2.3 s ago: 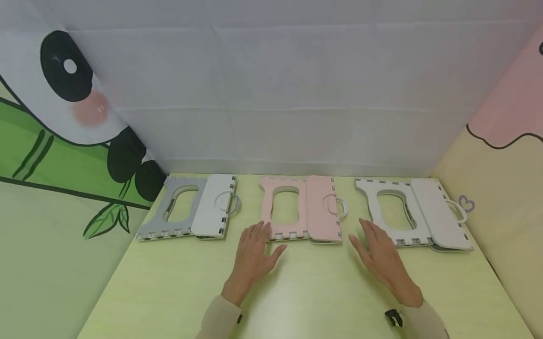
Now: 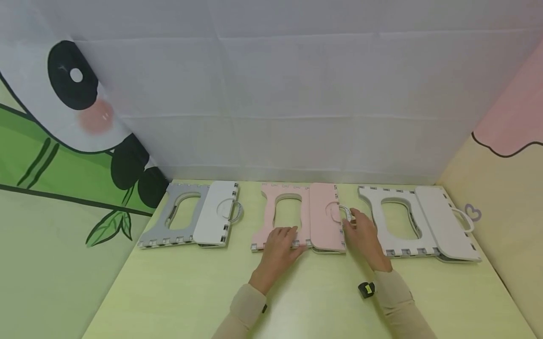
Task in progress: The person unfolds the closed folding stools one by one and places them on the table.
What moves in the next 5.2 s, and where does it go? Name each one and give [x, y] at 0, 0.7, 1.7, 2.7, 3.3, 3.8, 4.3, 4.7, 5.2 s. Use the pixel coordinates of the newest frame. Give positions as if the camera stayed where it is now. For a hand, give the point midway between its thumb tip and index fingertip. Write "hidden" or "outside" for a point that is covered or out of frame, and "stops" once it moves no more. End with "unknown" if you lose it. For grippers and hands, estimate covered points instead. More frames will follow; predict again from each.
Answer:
pink and white folding stool: [304, 218] [304, 217] [304, 218] [308, 219] [312, 216] [315, 214] [318, 212] [321, 210] [324, 208]
left hand: [294, 237] [293, 240] [292, 241] [297, 242] [300, 241] [303, 240] [305, 238] stops
right hand: [340, 214] [339, 214] [338, 214] [343, 211] [348, 203] [351, 201] [354, 196] [356, 193] [357, 188]

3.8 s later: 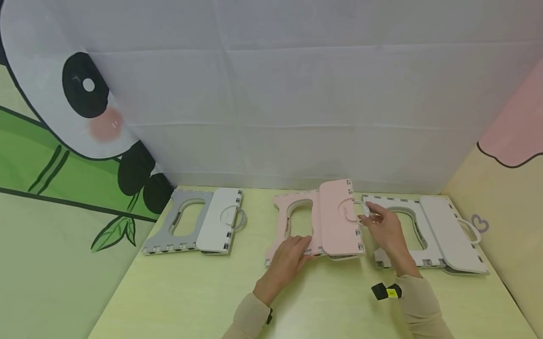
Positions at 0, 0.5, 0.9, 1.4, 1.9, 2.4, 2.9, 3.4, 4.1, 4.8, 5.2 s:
pink and white folding stool: [318, 221] [321, 220] [324, 218] [327, 216] [328, 214] [330, 211] [330, 210] [330, 207] [331, 206] stops
left hand: [305, 248] [307, 246] [309, 245] [311, 244] [311, 243] [313, 241] [314, 240] [313, 240] [314, 239] stops
right hand: [355, 209] [358, 204] [359, 201] [360, 195] [359, 190] [359, 187] [357, 183] [353, 180] [346, 174] [336, 170] [331, 168]

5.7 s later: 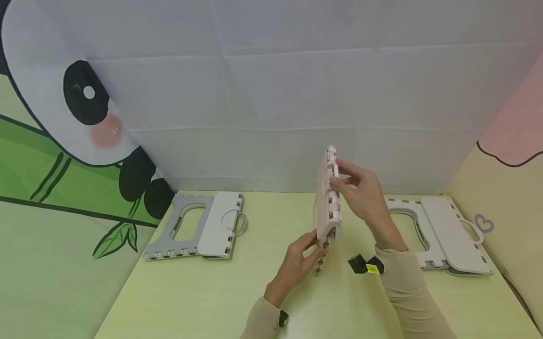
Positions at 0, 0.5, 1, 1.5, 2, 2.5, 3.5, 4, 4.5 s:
right hand: [325, 169] [321, 169] [320, 170] [324, 178] [329, 190] [328, 201] [328, 221] [326, 230] [323, 238]

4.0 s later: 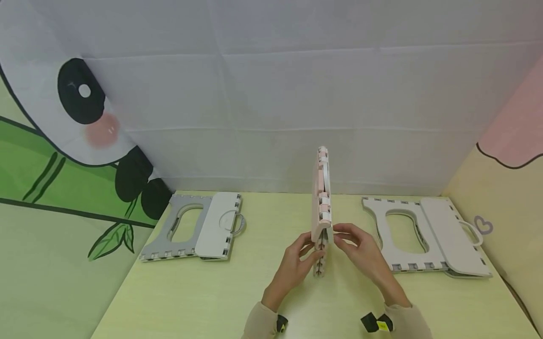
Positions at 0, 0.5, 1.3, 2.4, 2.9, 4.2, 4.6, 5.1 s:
right hand: [325, 232] [322, 240] [316, 248] [313, 247] [314, 248] [326, 249] [328, 248] [332, 249]

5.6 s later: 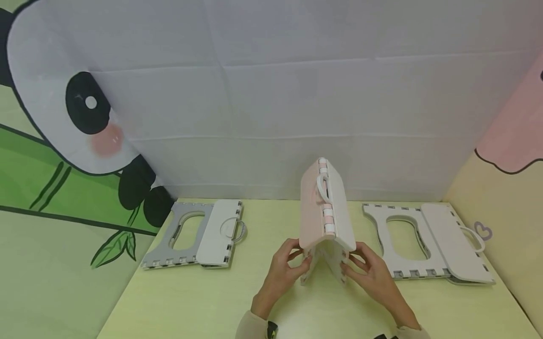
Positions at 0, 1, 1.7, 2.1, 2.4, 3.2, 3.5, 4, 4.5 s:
left hand: [301, 252] [297, 251] [294, 250] stops

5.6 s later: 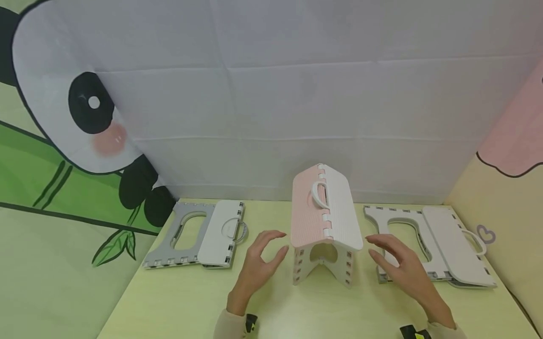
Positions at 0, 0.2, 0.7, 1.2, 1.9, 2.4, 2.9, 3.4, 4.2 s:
left hand: [279, 241] [279, 239] [284, 235] [294, 235] [301, 238] stops
right hand: [361, 245] [363, 241] [361, 236] [352, 236] [339, 240] stops

